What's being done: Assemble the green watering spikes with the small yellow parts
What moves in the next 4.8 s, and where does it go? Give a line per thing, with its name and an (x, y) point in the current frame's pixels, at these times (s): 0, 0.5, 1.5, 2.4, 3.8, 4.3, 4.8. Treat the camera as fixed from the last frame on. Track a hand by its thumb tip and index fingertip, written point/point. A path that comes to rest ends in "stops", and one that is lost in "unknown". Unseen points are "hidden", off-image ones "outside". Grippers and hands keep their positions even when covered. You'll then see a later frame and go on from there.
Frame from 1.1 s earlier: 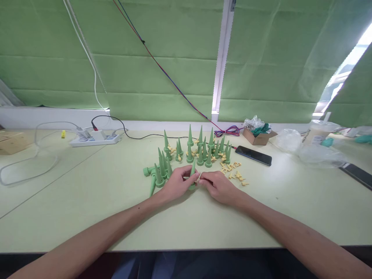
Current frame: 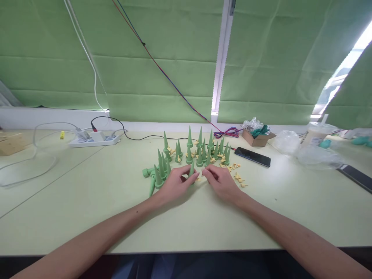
green watering spike: (192, 171) (197, 183) (191, 160) stops
left hand: (198, 173)/(191, 181) (201, 186)/(201, 190) (202, 191)/(193, 200) (202, 191)/(193, 200) (202, 191)/(192, 199) (195, 177)/(196, 180) (170, 151)/(171, 152)
right hand: (203, 171)/(208, 181) (200, 177)/(200, 181) (189, 150)/(192, 157) (214, 157)/(212, 157) (216, 176)/(219, 182) stops

